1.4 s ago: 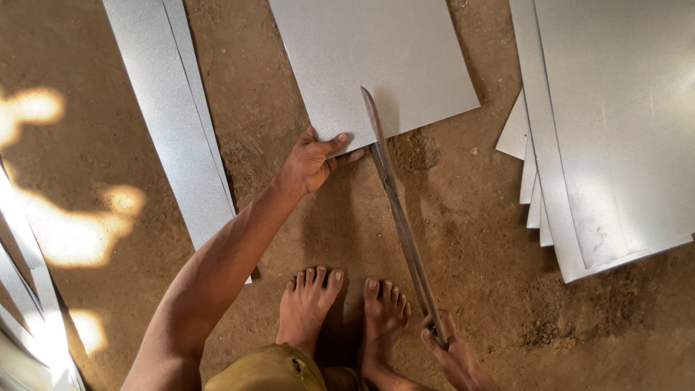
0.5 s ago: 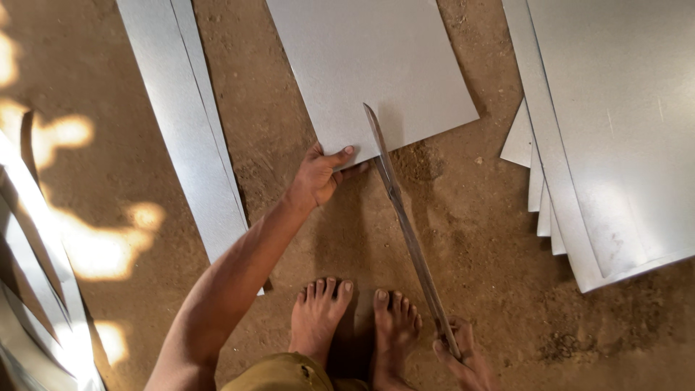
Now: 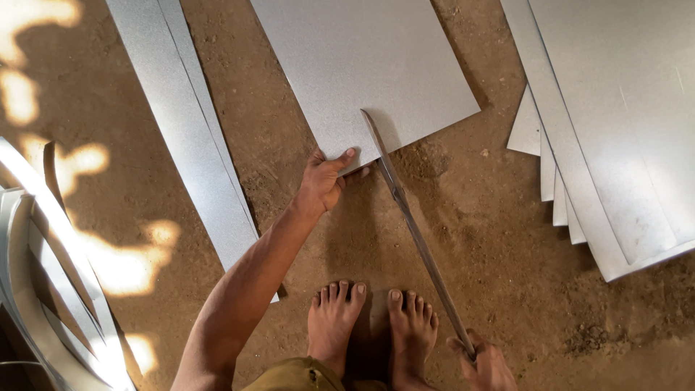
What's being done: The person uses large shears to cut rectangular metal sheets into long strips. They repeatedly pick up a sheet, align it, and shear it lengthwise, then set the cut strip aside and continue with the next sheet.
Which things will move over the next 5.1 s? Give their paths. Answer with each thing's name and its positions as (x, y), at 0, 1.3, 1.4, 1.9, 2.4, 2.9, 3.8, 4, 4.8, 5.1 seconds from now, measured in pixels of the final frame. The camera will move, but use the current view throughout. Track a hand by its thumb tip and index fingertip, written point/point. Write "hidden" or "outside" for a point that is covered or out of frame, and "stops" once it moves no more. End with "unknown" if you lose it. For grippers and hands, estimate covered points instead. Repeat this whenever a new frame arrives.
large metal shears: (408, 217) (409, 221) (410, 222) (406, 223) (390, 183) (394, 189) (368, 145) (343, 109) (314, 65) (321, 69)
rectangular metal sheet: (363, 72) (389, 126) (384, 122) (384, 138) (389, 147) (385, 141) (382, 130) (380, 120) (366, 83) (376, 88)
left hand: (355, 149)/(351, 142) (368, 208)/(374, 214) (362, 188)/(364, 195) (379, 241)/(384, 248) (387, 279)/(393, 266) (369, 218)/(366, 229) (375, 228)/(360, 247) (375, 233)/(348, 256) (372, 225)/(361, 244) (369, 222)/(364, 239)
right hand: (453, 335)/(466, 332) (452, 343)/(457, 329) (451, 347)/(456, 341) (455, 341)/(457, 328) (453, 322)/(455, 297) (452, 322)/(451, 320) (429, 277)/(426, 274) (420, 255)/(412, 235) (394, 214)/(393, 217) (398, 204)/(402, 205)

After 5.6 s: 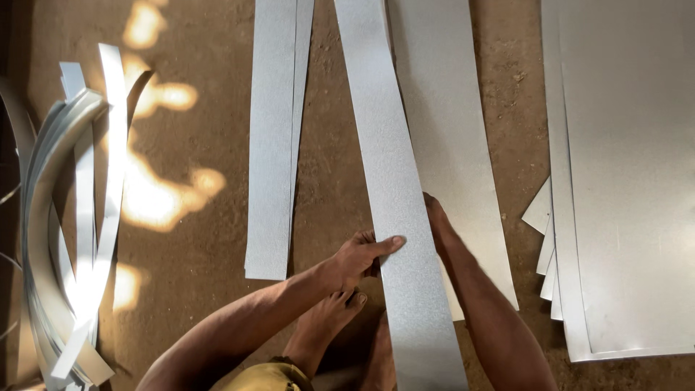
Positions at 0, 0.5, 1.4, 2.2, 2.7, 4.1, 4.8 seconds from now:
large metal shears: (393, 54) (386, 24) (394, 201) (390, 210) (395, 262) (423, 245) (419, 245)
rectangular metal sheet: (445, 125) (447, 115) (451, 153) (435, 145) (412, 109) (406, 125) (407, 123)
long metal strip: (396, 190) (395, 192) (271, 121) (287, 125) stops
left hand: (401, 240)/(388, 257) (406, 244)/(389, 263) (268, 178)/(265, 173) (414, 261)/(416, 265) (383, 211)/(382, 204) (400, 170)/(392, 168) (402, 169)/(388, 166)
right hand: (410, 195)/(409, 197) (424, 151)/(417, 159) (397, 298)/(421, 298) (487, 295)/(477, 298) (391, 315)/(413, 308) (422, 377)/(414, 367) (417, 376)/(417, 374)

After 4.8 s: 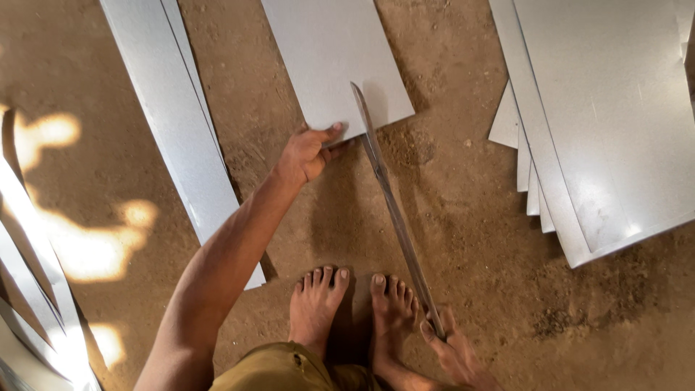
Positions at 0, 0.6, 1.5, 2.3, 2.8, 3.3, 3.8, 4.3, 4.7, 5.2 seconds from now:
large metal shears: (389, 198) (386, 200) (393, 206) (391, 210) (381, 159) (385, 166) (381, 152) (368, 109) (362, 91) (348, 39)
rectangular metal sheet: (337, 63) (328, 55) (344, 90) (351, 113) (355, 113) (359, 120) (359, 115) (361, 104) (362, 95) (374, 75)
left hand: (341, 123)/(328, 122) (340, 122)/(330, 119) (360, 195)/(359, 196) (355, 200)/(358, 200) (360, 194)/(364, 195) (367, 209)/(374, 211) (387, 253)/(387, 262) (384, 239)/(381, 244) (380, 239)/(386, 243) (385, 238)/(391, 238)
right hand: (424, 324)/(426, 318) (422, 326)/(431, 333) (429, 324)/(433, 317) (424, 330)/(430, 322) (421, 301)/(427, 280) (418, 301)/(425, 307) (423, 293)/(424, 268) (413, 256)/(411, 232) (408, 239)/(404, 243) (403, 186)/(402, 178)

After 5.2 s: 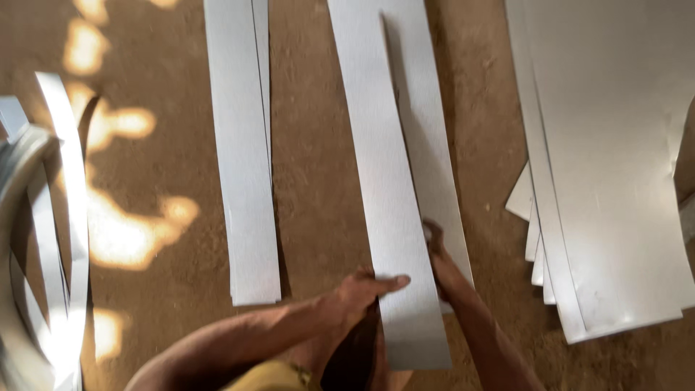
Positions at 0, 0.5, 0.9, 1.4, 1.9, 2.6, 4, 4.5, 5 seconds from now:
large metal shears: (397, 103) (400, 113) (395, 69) (384, 36) (383, 37) (396, 158) (434, 188) stops
rectangular metal sheet: (413, 136) (423, 122) (426, 112) (426, 110) (426, 110) (431, 144) (261, 132) hidden hidden
rectangular metal sheet: (608, 157) (608, 157) (608, 157) (608, 157) (608, 157) (608, 157) (602, 185) (604, 179) (574, 190)
long metal strip: hidden hidden (394, 174) (398, 181) (393, 178) (270, 139) hidden hidden hidden
left hand: (405, 279)/(407, 281) (414, 282)/(410, 290) (417, 283)/(412, 291) (421, 287)/(411, 298) (419, 288)/(398, 302) (275, 233)/(272, 221) (335, 294)/(324, 277) unknown
right hand: (423, 235)/(420, 228) (433, 223)/(419, 223) (424, 190)/(411, 194) (428, 154)/(420, 158) (411, 153)/(403, 160) (399, 255)/(418, 253) (592, 283)/(642, 291) (582, 330)/(606, 371) (580, 252)/(569, 248)

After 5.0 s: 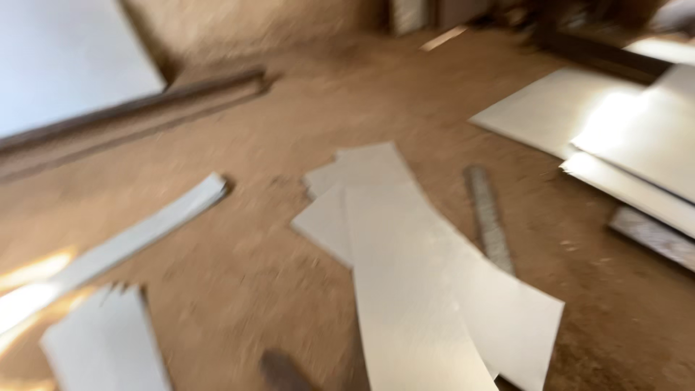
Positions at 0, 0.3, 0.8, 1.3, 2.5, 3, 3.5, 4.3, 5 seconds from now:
large metal shears: (287, 373) (287, 373) outside outside outside outside outside outside outside
rectangular metal sheet: (410, 293) (354, 297) (286, 330) (279, 305) (317, 359) (313, 356) (314, 358) (323, 375) (319, 371)
left hand: (391, 381)/(394, 377) outside outside outside outside outside outside outside outside
right hand: (468, 323)/(468, 324) outside outside outside outside outside outside outside outside

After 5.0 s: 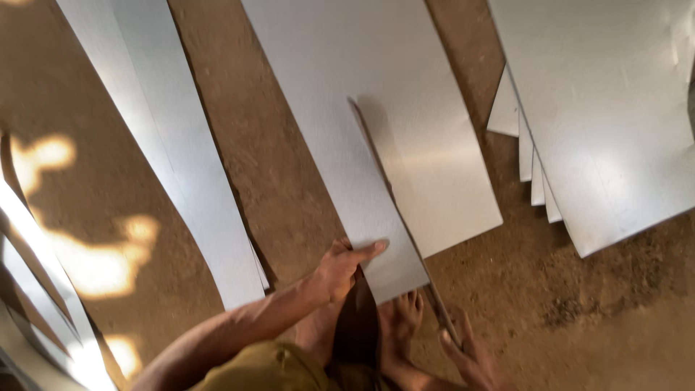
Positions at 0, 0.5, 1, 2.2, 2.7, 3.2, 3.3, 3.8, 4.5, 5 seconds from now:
large metal shears: (400, 212) (397, 215) (385, 188) (352, 95) (348, 74) (340, 58) (334, 51) outside outside (325, 71)
rectangular metal sheet: (375, 125) (367, 123) (371, 130) (370, 97) (374, 85) (374, 81) (372, 77) (383, 68) (392, 63) (411, 101)
long metal strip: hidden hidden hidden hidden hidden hidden hidden (336, 137) (330, 146) (209, 110)
left hand: (377, 244)/(386, 224) (354, 195)/(350, 200) (366, 218)/(352, 232) (372, 238)/(376, 234) (376, 222)/(372, 232) (378, 227)/(382, 235) (376, 227)/(381, 233) (372, 228)/(375, 231) (366, 231)/(374, 239) (250, 187)/(250, 177)
right hand: (444, 335)/(449, 318) (434, 331)/(442, 331) (433, 321)/(436, 316) (411, 233)/(400, 219) (401, 216)/(396, 222) (391, 203)/(401, 204) (387, 196)/(396, 193) (366, 145)/(371, 144) (338, 94)/(349, 98) (358, 173)/(376, 189)

